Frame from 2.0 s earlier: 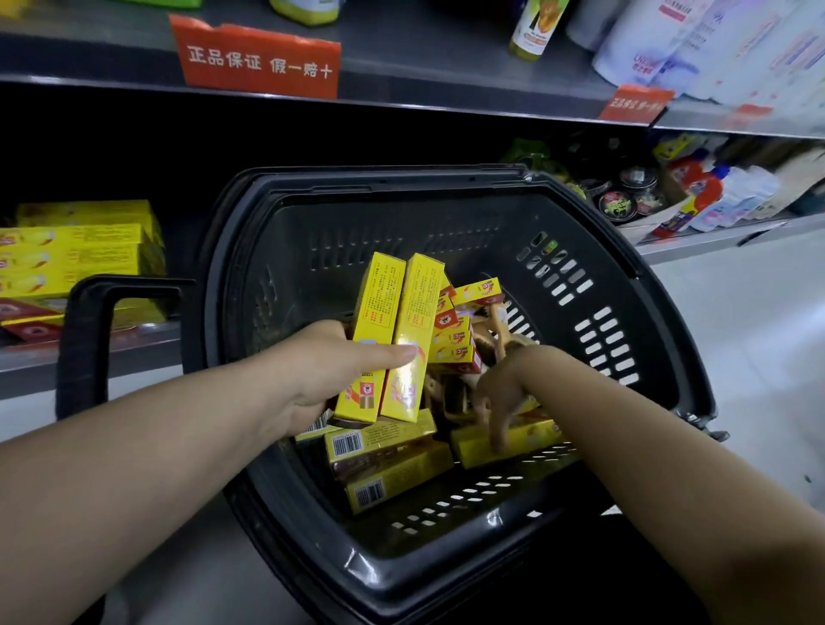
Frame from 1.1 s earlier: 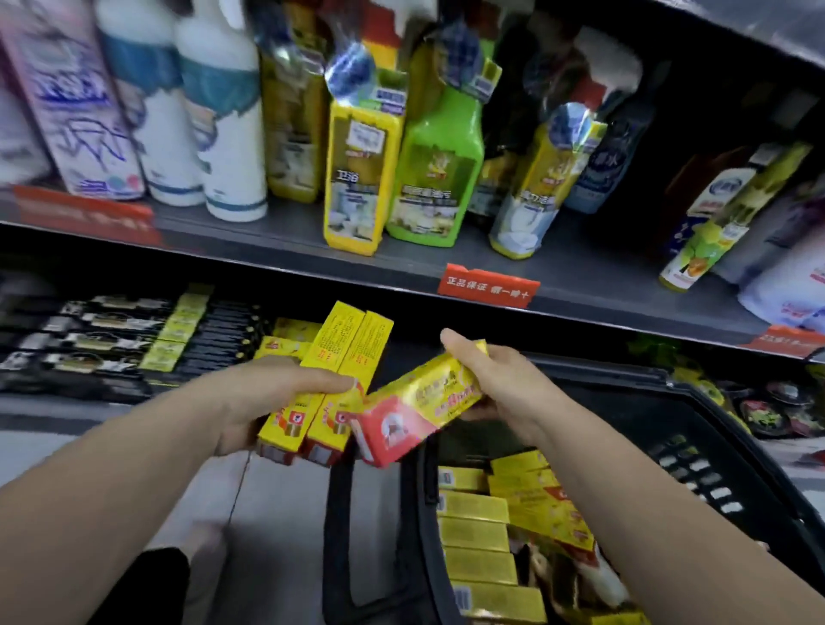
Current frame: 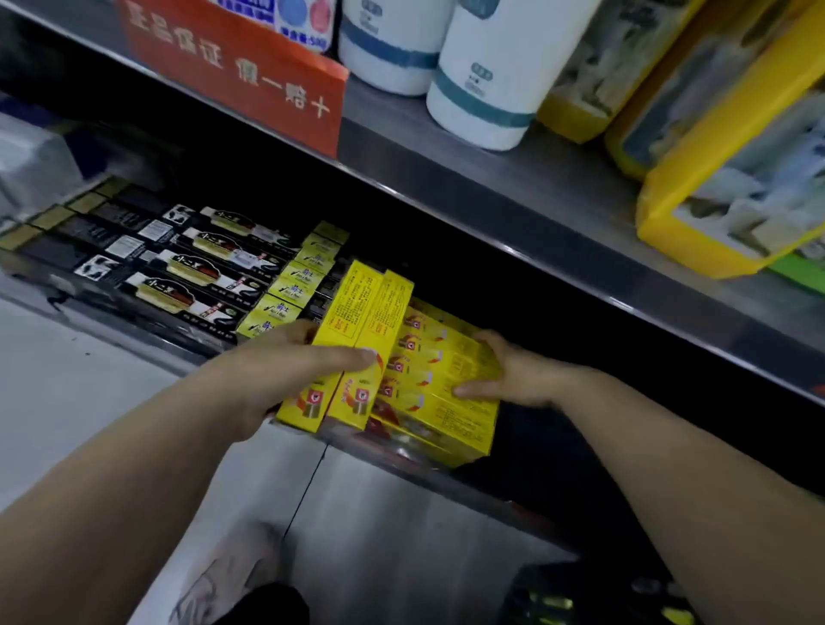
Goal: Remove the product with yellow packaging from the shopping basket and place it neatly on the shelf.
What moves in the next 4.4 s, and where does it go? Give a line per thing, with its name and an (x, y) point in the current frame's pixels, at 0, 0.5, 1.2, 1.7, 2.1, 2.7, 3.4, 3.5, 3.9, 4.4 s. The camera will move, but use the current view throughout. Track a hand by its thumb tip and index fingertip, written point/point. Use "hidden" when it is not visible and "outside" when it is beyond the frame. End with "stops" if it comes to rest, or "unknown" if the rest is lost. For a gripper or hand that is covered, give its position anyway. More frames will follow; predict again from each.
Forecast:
yellow and red carton: (330, 345) (371, 351) (365, 320) (414, 350) (491, 289) (460, 302) stops
yellow and red carton: (371, 348) (412, 361) (458, 316) stops
left hand: (382, 353)/(347, 328) (436, 386)/(393, 347) (379, 320)/(351, 306) (431, 353)/(411, 333) (436, 358)/(438, 327) (456, 427)/(476, 363) (456, 425)/(474, 360) (430, 419)/(472, 359) (462, 433)/(486, 365) outside
right hand: (454, 390)/(466, 333) (421, 396)/(427, 263) (480, 338)/(479, 315) (437, 364)/(412, 286) (502, 302)/(517, 274) (476, 331)/(499, 293) (471, 395)/(470, 370) (470, 377)/(479, 350) (493, 372)/(515, 331) outside

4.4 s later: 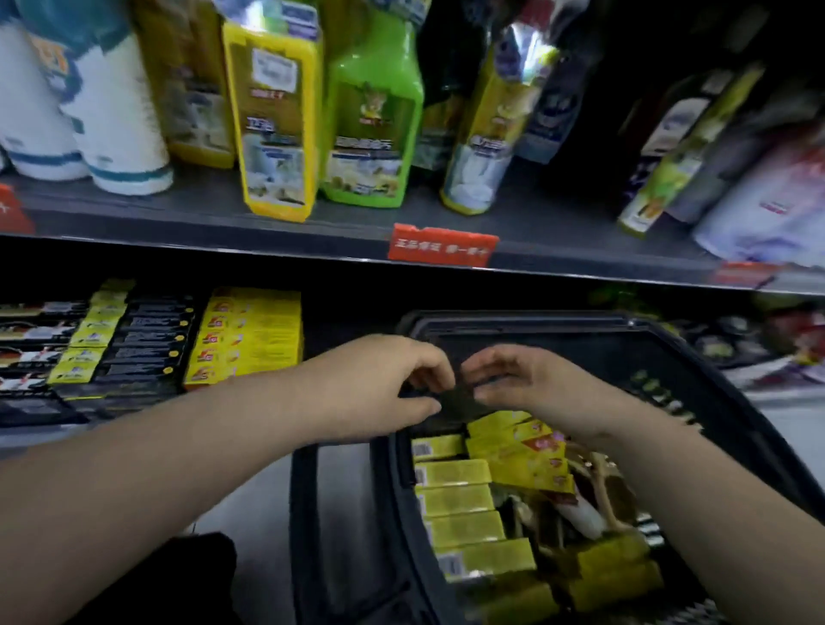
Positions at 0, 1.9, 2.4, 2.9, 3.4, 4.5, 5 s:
yellow and red carton: hidden (505, 447) (513, 457) (504, 460) (505, 457) (436, 390) (160, 377)
yellow and red carton: (611, 554) (605, 539) (563, 466) (549, 472) (550, 467) (499, 394) (196, 386)
yellow and red carton: (616, 586) (616, 586) (616, 586) (600, 571) (585, 556) (563, 414) (325, 353)
left hand: (446, 401)/(462, 384) (522, 465)/(520, 445) (557, 479)/(523, 441) (544, 482)/(509, 446) (545, 474)/(512, 446) (487, 391)/(482, 412) (218, 347)/(218, 366)
right hand: (474, 403)/(461, 379) (582, 558)/(554, 519) (564, 420)/(538, 423) unknown

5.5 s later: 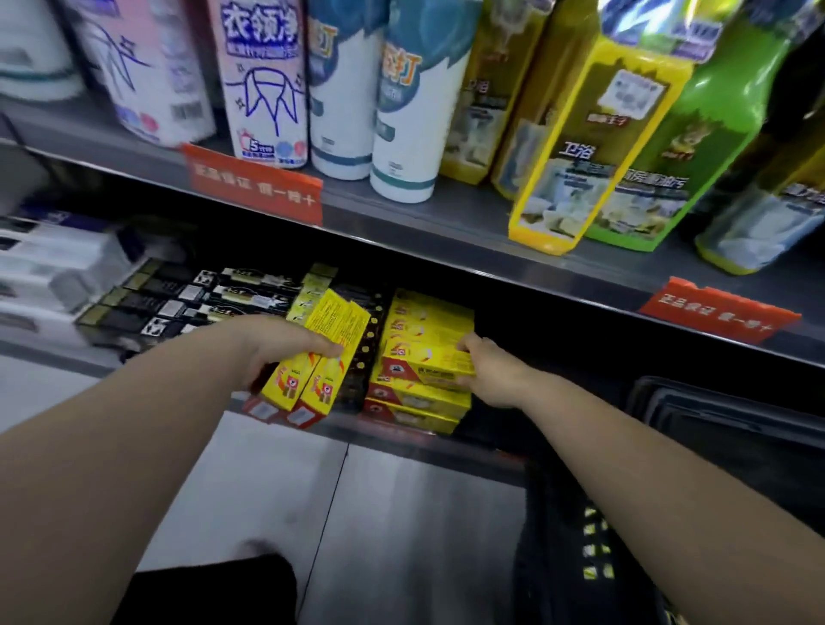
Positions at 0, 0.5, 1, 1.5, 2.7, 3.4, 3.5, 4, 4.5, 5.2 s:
yellow and red carton: (295, 354) (313, 350) (364, 351) (343, 355) (395, 350) (433, 329) stops
yellow and red carton: (329, 365) (345, 356) (397, 366) (432, 339) hidden (430, 347) stops
yellow and red carton: (428, 361) (416, 375) (426, 375) stops
left hand: (348, 345)/(336, 360) (358, 348)/(344, 363) (408, 365)/(393, 382) (382, 319)/(350, 337) (427, 307)/(399, 326) (407, 392)/(395, 294) (405, 391)/(396, 301) (413, 388)/(407, 301) (692, 502)/(694, 470) (749, 588)/(737, 566)
right hand: (451, 379)/(456, 344) (438, 399)/(438, 362) (395, 387)/(405, 281) (447, 346)/(459, 322) (413, 356)/(410, 312) (451, 403)/(460, 319) (463, 408)/(460, 321) (463, 403)/(468, 318) (722, 528)/(721, 484) (727, 561)/(754, 539)

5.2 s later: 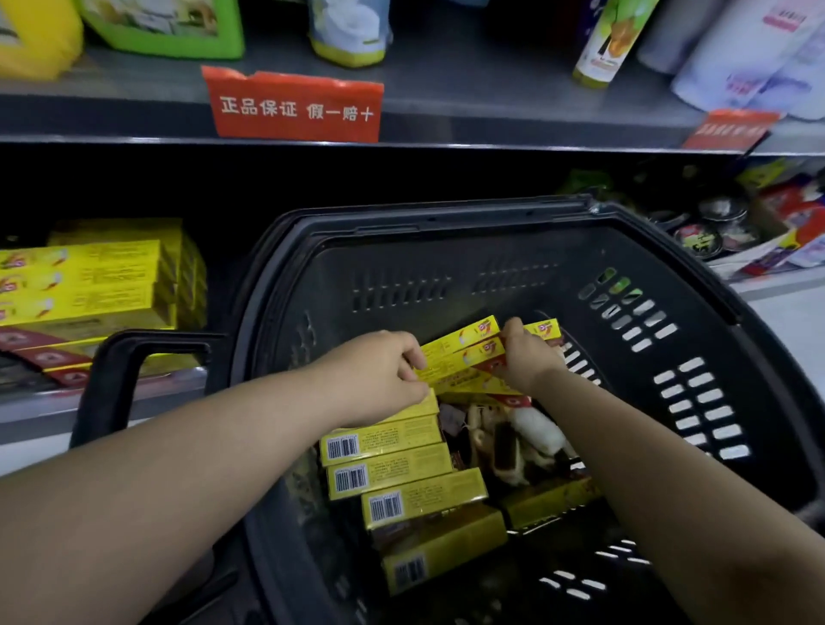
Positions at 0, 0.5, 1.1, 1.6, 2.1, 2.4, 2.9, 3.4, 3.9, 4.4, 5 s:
yellow and red carton: (456, 340) (453, 335) (403, 344) (425, 347) (406, 354) (406, 363) (403, 352) (302, 339) (106, 359) outside outside
yellow and red carton: (462, 361) (453, 361) (445, 360) (469, 349) (453, 339) (452, 347) (446, 333) (335, 308) (56, 312) outside outside
yellow and red carton: (531, 332) (531, 332) (531, 332) (531, 332) (531, 332) (513, 338) (533, 281) (400, 315) (17, 305) outside (61, 233)
left hand: (432, 385)/(432, 370) (439, 376)/(411, 304) (441, 347)/(415, 340) (477, 343)/(446, 322) (457, 372)/(446, 350) (462, 378)/(435, 354) (448, 363)/(437, 348) (346, 315)/(379, 322) (75, 286)/(132, 300) outside outside
right hand: (486, 365)/(505, 338) (494, 345)/(491, 313) (492, 350)/(475, 327) (515, 295)/(480, 273) (487, 269)/(481, 273) (540, 358)/(554, 311) (574, 249)/(561, 236) (397, 184)/(372, 240) (98, 121)/(127, 222) (29, 256)/(57, 231) (111, 241)/(112, 223)

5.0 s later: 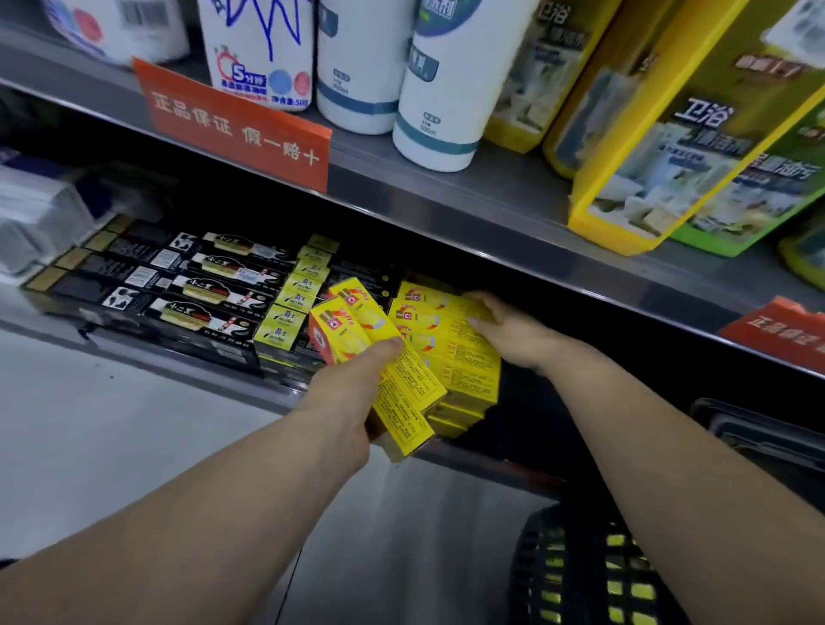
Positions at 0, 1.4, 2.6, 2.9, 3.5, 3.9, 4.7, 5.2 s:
yellow and red carton: (370, 376) (401, 384) (473, 286) (451, 263) (457, 274) (457, 274) hidden hidden
yellow and red carton: (389, 345) (455, 276) (448, 289) (448, 289) (448, 289) (448, 289) hidden hidden
yellow and red carton: (720, 583) (720, 583) (720, 583) (720, 583) (720, 583) (720, 583) (688, 566) (791, 614)
left hand: (404, 338)/(395, 356) (410, 325)/(415, 357) (453, 410)/(446, 347) (430, 433)/(445, 360) (458, 426)/(462, 363) (796, 564)/(770, 504) outside outside/(799, 593)
right hand: (466, 318)/(460, 297) (478, 290)/(478, 260) (490, 296)/(506, 271) (468, 270)/(469, 249) (475, 316)/(477, 291) (755, 480)/(749, 483) outside/(763, 598) outside

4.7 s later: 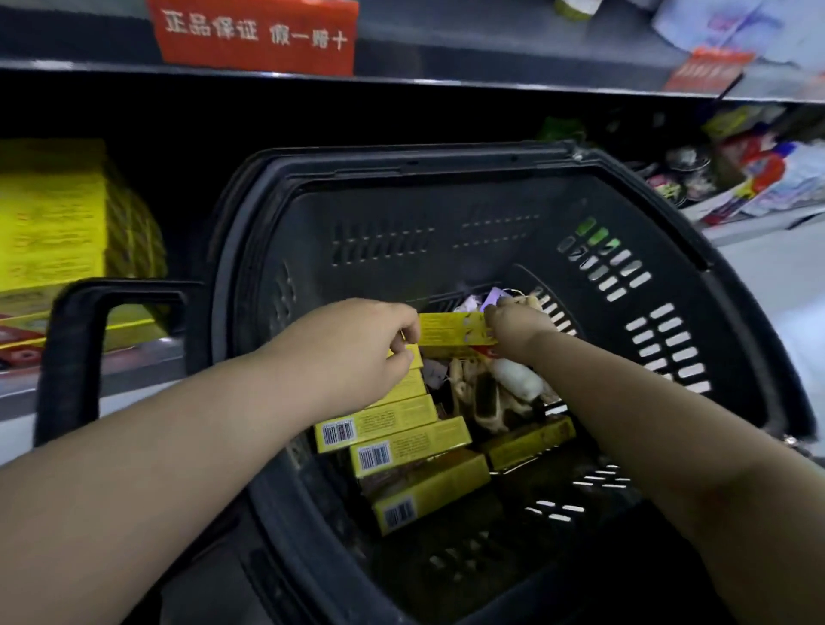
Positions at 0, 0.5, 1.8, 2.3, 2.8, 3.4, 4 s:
yellow and red carton: (454, 325) (453, 315) (413, 305) (401, 329) (407, 336) (398, 304) outside
yellow and red carton: (458, 343) (458, 343) (459, 319) (441, 343) (441, 355) (436, 312) (224, 271)
yellow and red carton: (530, 443) (530, 443) (530, 443) (530, 443) (529, 448) (502, 362) (308, 244)
left hand: (410, 343)/(422, 338) (458, 361)/(419, 291) (462, 299)/(451, 294) (457, 358)/(435, 330) (459, 371)/(424, 329) (462, 328)/(434, 315) (150, 263)/(218, 284)
right hand: (490, 344)/(489, 315) (491, 324)/(467, 284) (514, 270)/(470, 248) (508, 439)/(498, 419) (527, 449)/(478, 434) (500, 317)/(475, 307) (305, 85)/(317, 158)

